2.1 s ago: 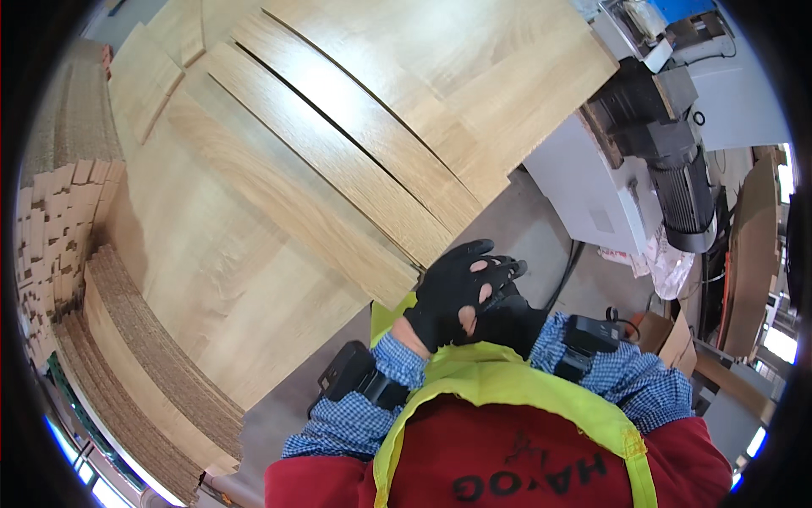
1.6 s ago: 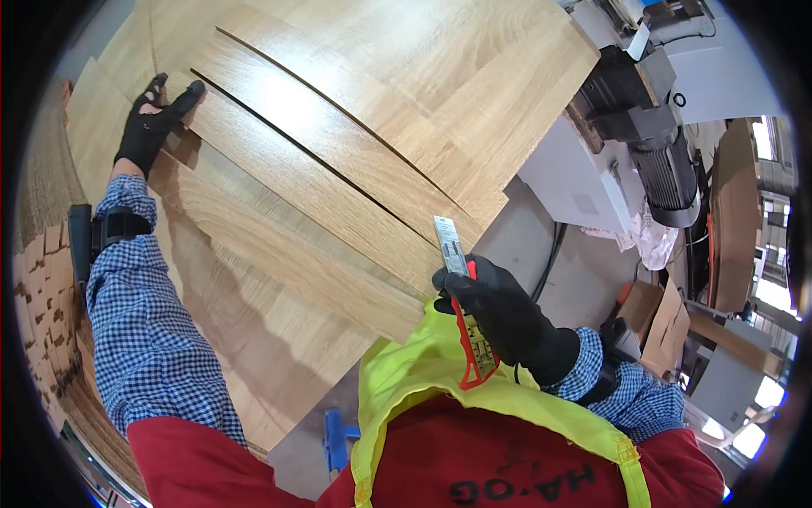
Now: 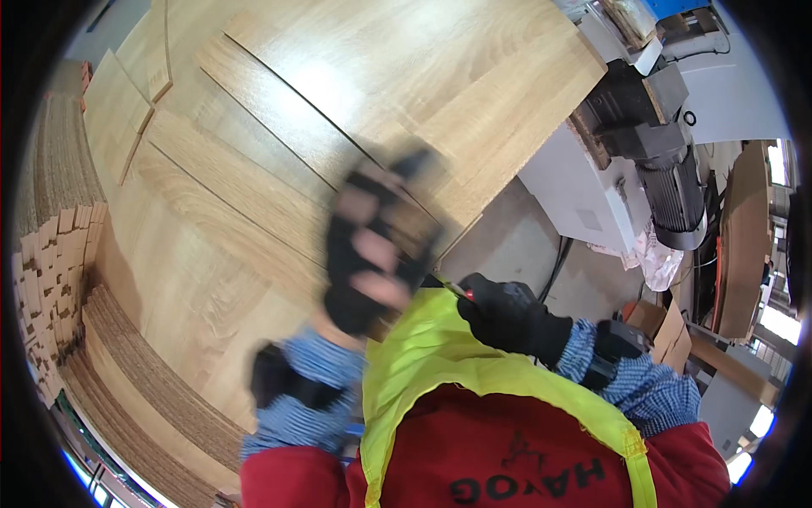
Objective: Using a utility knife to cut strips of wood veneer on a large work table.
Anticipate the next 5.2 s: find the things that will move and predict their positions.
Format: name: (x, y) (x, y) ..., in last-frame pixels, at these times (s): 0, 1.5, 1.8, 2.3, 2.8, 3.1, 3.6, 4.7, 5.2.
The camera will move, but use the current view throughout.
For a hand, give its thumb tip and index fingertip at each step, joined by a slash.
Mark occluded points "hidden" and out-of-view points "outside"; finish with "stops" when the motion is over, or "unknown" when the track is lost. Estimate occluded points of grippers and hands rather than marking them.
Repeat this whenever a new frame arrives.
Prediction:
red utility knife: (462, 292) hidden hidden hidden (477, 289) (491, 321) (513, 309) (366, 135) (334, 154)
oak veneer strip: (231, 226) (231, 226) (231, 226) (231, 226) (231, 226) (231, 226) (231, 226) (231, 226) (214, 223)
oak veneer strip: (294, 127) (294, 127) (294, 127) (294, 127) (314, 168) (324, 150) (313, 155) (275, 177) (275, 177)
oak veneer strip: (327, 97) (327, 97) (327, 97) (327, 97) (327, 97) (327, 97) (327, 97) (317, 87) (304, 166)
left hand: (401, 203)/(386, 157) (539, 274)/(541, 241) (553, 282)/(559, 252) (527, 271)/(530, 241) (363, 261)/(363, 208) (363, 245)/(370, 205) (393, 251)/(411, 199) (341, 201)/(234, 228) (269, 245)/(230, 234)
right hand: (476, 301)/(468, 293) (484, 291)/(480, 268) (525, 278)/(511, 260) (486, 275)/(481, 259) (468, 298)/(467, 295) (482, 323)/(479, 325) (505, 312)/(500, 315) (375, 187)/(393, 144) (321, 198)/(360, 152)

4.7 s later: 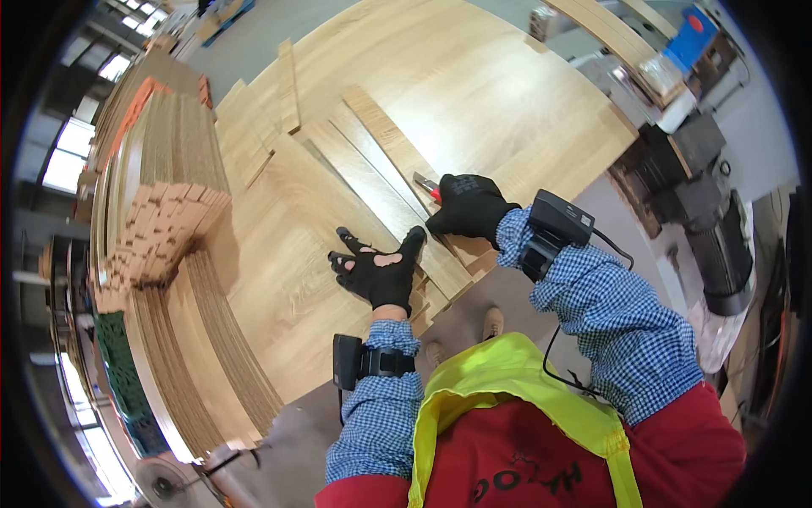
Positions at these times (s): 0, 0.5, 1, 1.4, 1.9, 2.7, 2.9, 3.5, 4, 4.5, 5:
red utility knife: (434, 192) (410, 199) (444, 192) (413, 218) (419, 200) (378, 244) (371, 235) (388, 218) (369, 186) (264, 123) (296, 116)
oak veneer strip: (327, 213) (327, 222) (339, 239) (326, 252) (320, 253) (319, 264) (315, 259) (292, 242) (287, 201) (230, 148) (241, 147)
oak veneer strip: (349, 207) (349, 207) (334, 219) (318, 229) (318, 234) (318, 242) (316, 238) (286, 217) (290, 174) (229, 131) (251, 136)
oak veneer strip: (377, 201) (377, 201) (377, 201) (377, 201) (377, 201) (352, 250) (351, 246) (329, 214) (336, 181) (258, 133) (258, 129)
oak veneer strip: (401, 155) (391, 197) (409, 193) (382, 208) (390, 207) (352, 238) (350, 235) (345, 198) (334, 163) (265, 132) (263, 119)
left hand: (413, 236)/(335, 238) (357, 258)/(331, 243) (365, 260)/(320, 246) (355, 263)/(343, 253) (347, 261)/(338, 251) (337, 278)/(334, 267) (343, 285)/(342, 258) (265, 217)/(277, 200) (317, 202)/(317, 195) (231, 137)/(232, 134) (236, 164)/(218, 150)
right hand: (436, 227)/(454, 201) (397, 225)/(429, 202) (427, 213)/(442, 206) (408, 239)/(430, 222) (399, 228)/(414, 220) (353, 271)/(376, 245) (355, 262)/(372, 252) (325, 185)/(325, 198) (341, 196)/(357, 202) (246, 132)/(262, 133) (288, 128)/(300, 130)

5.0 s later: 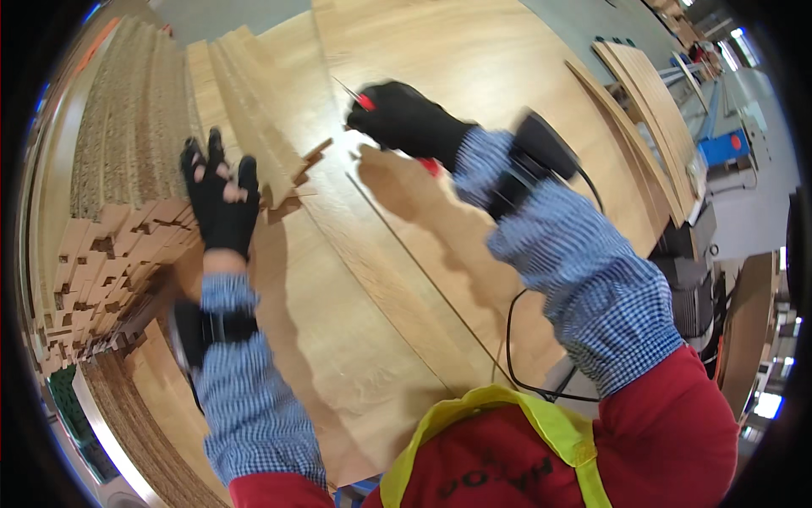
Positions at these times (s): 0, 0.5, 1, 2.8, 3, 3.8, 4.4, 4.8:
red utility knife: (370, 107) (503, 302) (523, 296) (707, 171) (688, 160) (635, 173) (670, 131) (637, 170)
long wooden slat: (387, 286) (428, 278) (460, 262) (606, 146) (606, 146) hidden hidden hidden
long wooden slat: (431, 260) (495, 289) (497, 270) (613, 137) (613, 137) hidden hidden hidden
panel of joined oak strips: (631, 133) (631, 133) (631, 133) (629, 135) (635, 136) (602, 164) (609, 143) hidden
panel of joined oak strips: hidden hidden hidden (674, 114) (674, 114) (674, 114) (648, 109) (608, 145)
left hand: (245, 159)/(217, 130) (452, 317)/(430, 296) (490, 253)/(464, 236) (638, 174)/(631, 160) (644, 168)/(638, 150) (605, 192)/(592, 166) (645, 139)/(636, 123) (605, 178)/(590, 159)
right hand: (355, 123)/(369, 129) (486, 316)/(494, 309) (514, 263)/(506, 280) (711, 157)/(704, 159) (687, 149)/(684, 152) (636, 162)/(634, 159) (676, 123)/(671, 126) (635, 161)/(633, 155)

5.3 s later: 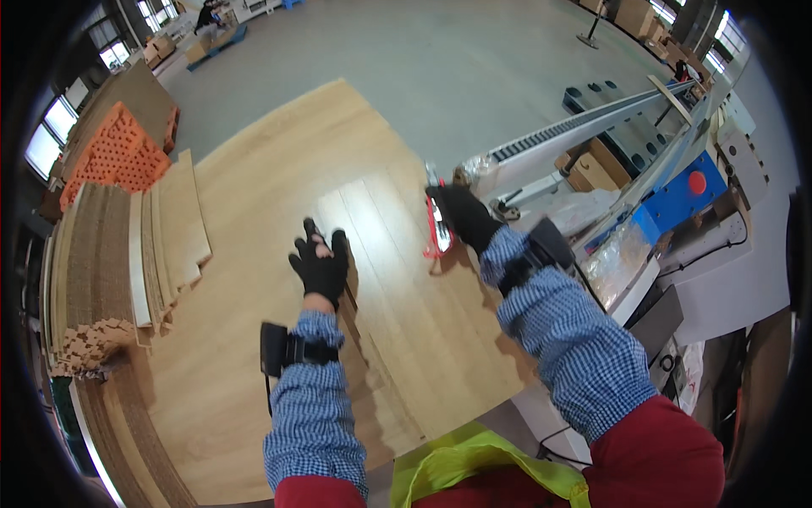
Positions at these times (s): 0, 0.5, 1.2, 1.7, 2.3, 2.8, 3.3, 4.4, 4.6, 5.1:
red utility knife: (436, 218) (488, 297) (535, 398) (476, 435) (500, 425) (626, 271) (618, 179) (431, 300) (364, 357) (289, 429)
panel of joined oak strips: (412, 292) (418, 308) (421, 303) (430, 277) (418, 285) (453, 291) (453, 291) hidden hidden hidden
oak veneer strip: hidden hidden hidden (639, 128) (639, 128) (639, 128) (539, 171) (343, 316) (286, 364) (226, 419)
oak veneer strip: hidden hidden hidden hidden (636, 129) (636, 129) (553, 163) (370, 305) (309, 358) (237, 414)
oak veneer strip: hidden hidden hidden hidden (640, 126) (640, 126) (569, 156) (398, 295) (329, 354) (249, 413)
oak veneer strip: hidden hidden hidden hidden (644, 122) (644, 122) (582, 150) (427, 282) (353, 345) (261, 413)
left hand: (343, 235)/(310, 225) (338, 331)/(331, 309) (328, 304)/(292, 270) (337, 208)/(326, 180) (325, 214)/(313, 173) (489, 222)/(497, 202) (550, 248)/(563, 235) (357, 317)/(325, 297) (300, 370)/(279, 349) (231, 406)/(197, 388)
right hand: (429, 199)/(429, 205) (477, 266)/(480, 286) (545, 378)/(534, 376) (487, 417)/(470, 417) (505, 401)/(492, 410) (618, 262)/(617, 276) (610, 155)/(612, 169) (425, 277)/(434, 290) (355, 335)/(372, 342) (277, 409)/(294, 417)

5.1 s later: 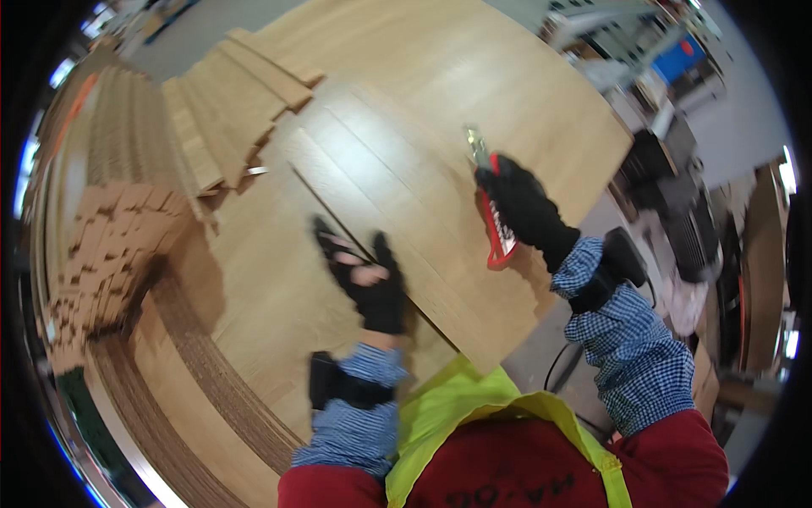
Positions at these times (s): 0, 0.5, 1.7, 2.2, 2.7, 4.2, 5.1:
red utility knife: (490, 203) (496, 349) hidden hidden hidden hidden (536, 323)
oak veneer strip: (381, 248) (370, 258) (395, 270) stops
oak veneer strip: (406, 225) (425, 228) (425, 228) (425, 228) (425, 228) (425, 228) (380, 233)
left hand: (378, 235)/(325, 223) (293, 154)/(289, 133) (587, 353)/(590, 322) (583, 347)/(584, 319) (577, 334)/(577, 319) (560, 330)/(560, 322) (301, 120)/(274, 94)
right hand: (480, 174)/(491, 187) (519, 322)/(492, 336) (564, 356)/(562, 339) (538, 333)/(528, 333) (562, 337)/(544, 336) (510, 355)/(511, 353) (529, 324)/(523, 323)

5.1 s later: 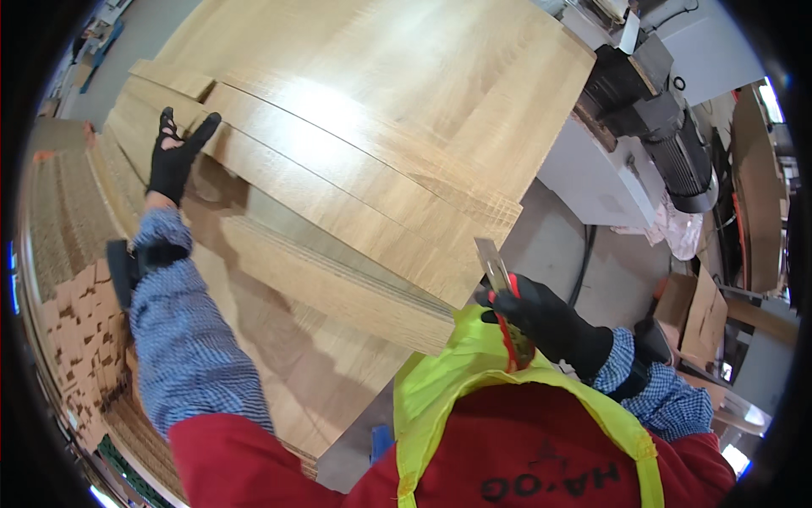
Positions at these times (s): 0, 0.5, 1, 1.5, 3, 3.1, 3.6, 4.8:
red utility knife: (505, 305) (486, 300) hidden hidden hidden (540, 287) (494, 283) hidden
oak veneer strip: (332, 213) (315, 248) (328, 238) stops
oak veneer strip: (355, 168) (355, 168) (355, 168) (355, 168) (355, 168) (355, 168) (345, 190) (351, 198)
left hand: (213, 126)/(183, 108) (199, 170)/(191, 146) (531, 289)/(548, 248) (576, 296)/(569, 258) (517, 274)/(505, 239) (326, 158)/(286, 118) (227, 114)/(219, 99) (586, 260)/(583, 232)
right hand: (494, 309)/(490, 304) (477, 293)/(484, 299) (540, 309)/(526, 280) (551, 308)/(531, 284) (519, 314)/(517, 303) (538, 298)/(527, 300) (481, 267)/(489, 281) (539, 287)/(531, 268)

